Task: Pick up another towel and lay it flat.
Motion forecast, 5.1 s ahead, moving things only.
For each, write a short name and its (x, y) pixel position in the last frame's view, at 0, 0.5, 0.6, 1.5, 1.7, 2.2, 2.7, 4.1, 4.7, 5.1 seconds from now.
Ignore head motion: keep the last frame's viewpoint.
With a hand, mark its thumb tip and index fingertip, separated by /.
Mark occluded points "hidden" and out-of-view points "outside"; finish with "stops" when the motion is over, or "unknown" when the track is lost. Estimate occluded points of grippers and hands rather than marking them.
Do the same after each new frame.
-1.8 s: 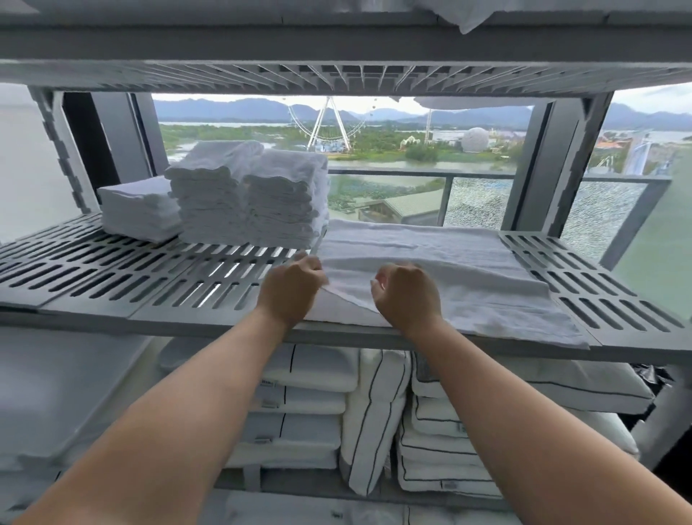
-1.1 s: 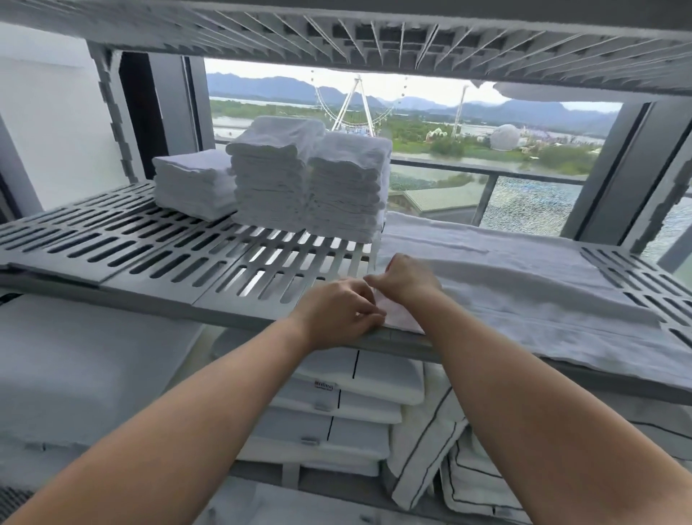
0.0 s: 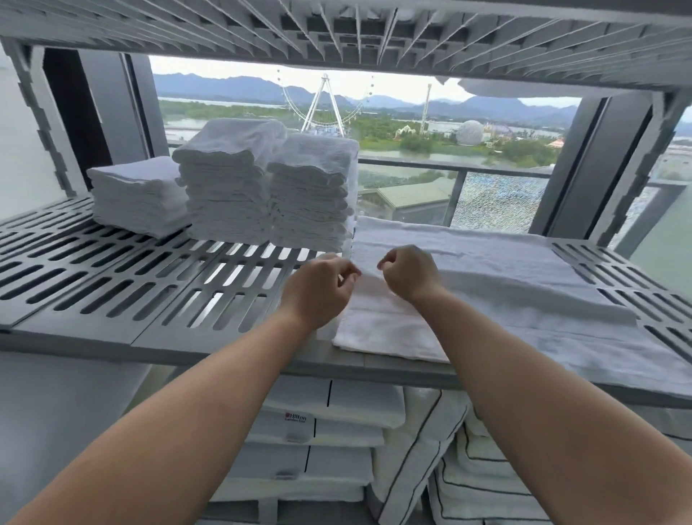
white towel: (481, 292) (462, 293) (461, 291) (458, 294) (455, 293) (451, 293) (450, 291) (454, 298) (455, 290) (454, 292)
left hand: (352, 274)/(358, 277) (373, 230)/(375, 234) (375, 230)/(377, 231) (370, 229)/(374, 230) (385, 232)/(386, 229) (411, 247)/(396, 234) (406, 244)/(397, 227) (403, 232)/(383, 223) (465, 245)/(451, 235) (463, 239)/(445, 247)
right hand: (392, 264)/(382, 270) (424, 237)/(418, 237) (426, 237)/(418, 238) (418, 235)/(415, 238) (424, 225)/(426, 234) (439, 230)/(436, 232) (434, 223)/(438, 222) (450, 251)/(460, 246) (475, 246)/(479, 238) (472, 242)/(475, 236)

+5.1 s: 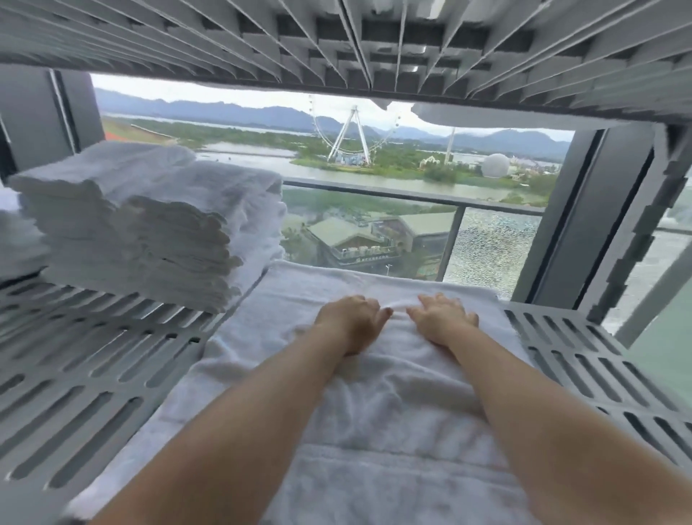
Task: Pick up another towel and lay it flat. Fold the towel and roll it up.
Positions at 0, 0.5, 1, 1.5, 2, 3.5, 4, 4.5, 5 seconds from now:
white towel: (378, 373) (373, 366) (369, 368) (372, 372) (355, 389) (369, 385) (364, 385) (362, 458) (369, 470)
left hand: (387, 306)/(372, 312) (376, 361)/(360, 344) (378, 400)/(375, 342) (373, 379)/(362, 372) (397, 489)/(395, 421) (341, 295)/(336, 287) (316, 276)/(325, 271) (271, 323)/(284, 316) (249, 382)/(255, 376)
right hand: (410, 306)/(422, 297) (408, 322)/(405, 328) (391, 346)/(407, 321) (414, 347)/(413, 351) (425, 446)/(458, 399) (421, 302)/(411, 294) (437, 305)/(433, 303) (462, 351)/(458, 355) (474, 429)/(460, 423)

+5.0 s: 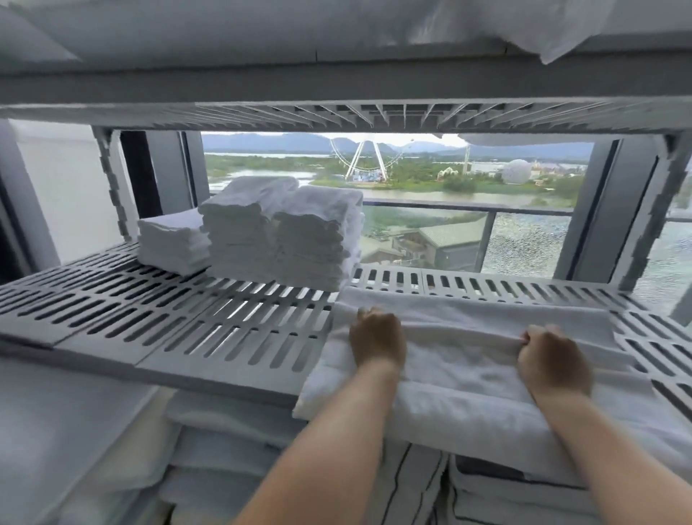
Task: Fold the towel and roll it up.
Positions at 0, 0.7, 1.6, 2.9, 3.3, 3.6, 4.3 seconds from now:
white towel: (470, 373) (473, 369) (467, 367) (469, 371) (475, 390) (473, 389) (487, 358)
left hand: (383, 323)/(381, 323) (369, 322)/(378, 311) (369, 329)/(377, 330) (397, 349)/(432, 341) (430, 425)/(433, 402) (414, 428)/(432, 406) (403, 315)/(405, 308)
right hand: (539, 342)/(528, 344) (548, 347)/(540, 348) (553, 345)/(545, 344) (528, 359)/(513, 352) (510, 443)/(523, 409) (564, 470)/(545, 416) (607, 365)/(589, 352)

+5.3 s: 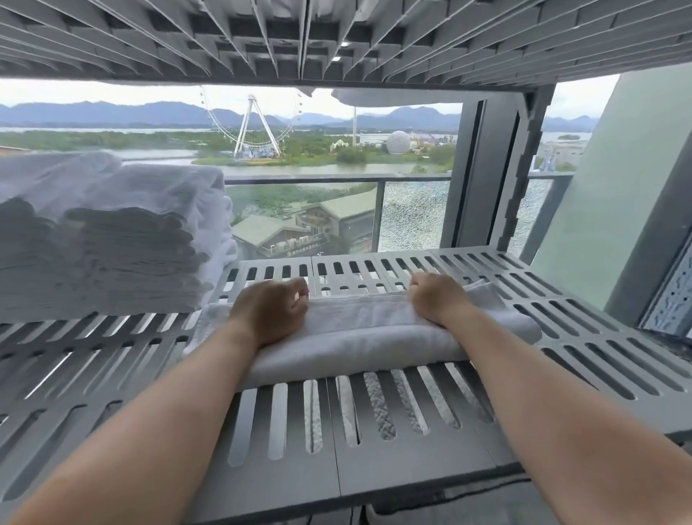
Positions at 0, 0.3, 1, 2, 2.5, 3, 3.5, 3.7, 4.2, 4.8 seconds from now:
white towel: (362, 333) (363, 333) (365, 333) (366, 334) (354, 334) (355, 332) (373, 330) (346, 331) (278, 338) (253, 339)
left hand: (303, 295)/(302, 298) (317, 300)/(296, 311) (309, 299)/(296, 311) (330, 268)/(321, 275) (458, 316)/(433, 288) (444, 310)/(427, 285) (369, 325)/(356, 312) (367, 333)/(350, 305) (227, 284)/(246, 302) (172, 275)/(215, 280)
right hand: (420, 288)/(414, 298) (400, 282)/(408, 283) (389, 286)/(409, 298) (433, 257)/(442, 274) (454, 301)/(477, 297) (449, 293)/(461, 298) (429, 243)/(425, 255) (385, 229)/(382, 239) (241, 275)/(254, 270) (206, 296)/(222, 314)

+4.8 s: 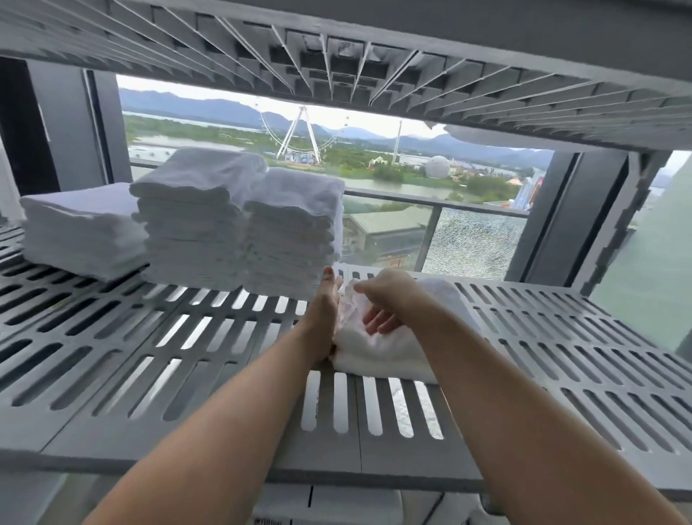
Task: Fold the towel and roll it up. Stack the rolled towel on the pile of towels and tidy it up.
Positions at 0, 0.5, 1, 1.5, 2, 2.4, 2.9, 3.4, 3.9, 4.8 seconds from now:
white towel: (395, 336) (414, 330) (418, 339) (408, 372) (387, 368) (386, 363) (389, 371) (202, 333) (26, 259) outside
left hand: (333, 269)/(352, 279) (377, 276)/(386, 277) (381, 304)/(365, 305) (362, 341)/(358, 287) (415, 332)/(411, 307) (385, 343)/(374, 318) (378, 384)/(353, 334) (190, 369)/(193, 293) (32, 300)/(19, 223) outside
right hand: (359, 292)/(369, 309) (354, 337)/(345, 338) (428, 368)/(420, 354) (457, 394)/(457, 360) (430, 381)/(442, 344) (433, 387)/(439, 344) (430, 401)/(444, 348) (256, 354)/(275, 294) (63, 292)/(101, 226) (8, 187)/(50, 131)

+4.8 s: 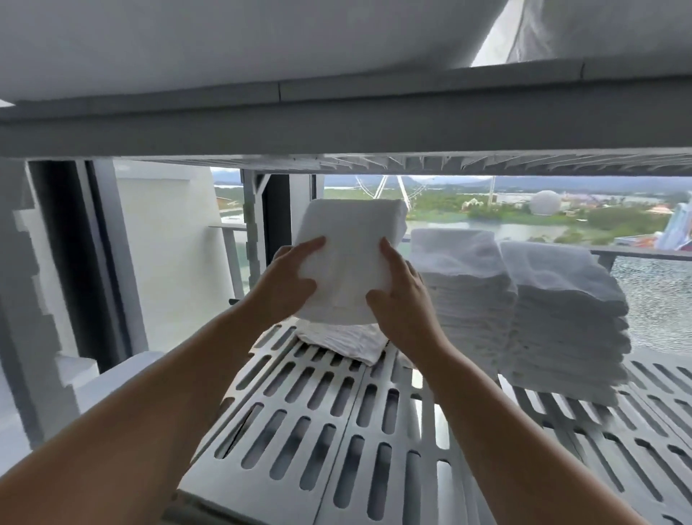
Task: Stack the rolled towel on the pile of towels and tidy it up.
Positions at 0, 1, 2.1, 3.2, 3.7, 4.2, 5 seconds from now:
left hand: (301, 287)/(321, 241) (318, 268)/(337, 263) (301, 283)/(319, 283) (310, 264)/(320, 263) (314, 264)/(328, 261) (304, 259)/(330, 266) (312, 275)/(330, 278)
right hand: (371, 296)/(384, 240) (379, 286)/(380, 277) (379, 299)/(385, 305) (376, 267)/(395, 268) (385, 272)/(383, 283) (338, 236)/(344, 240) (337, 265)/(351, 261)

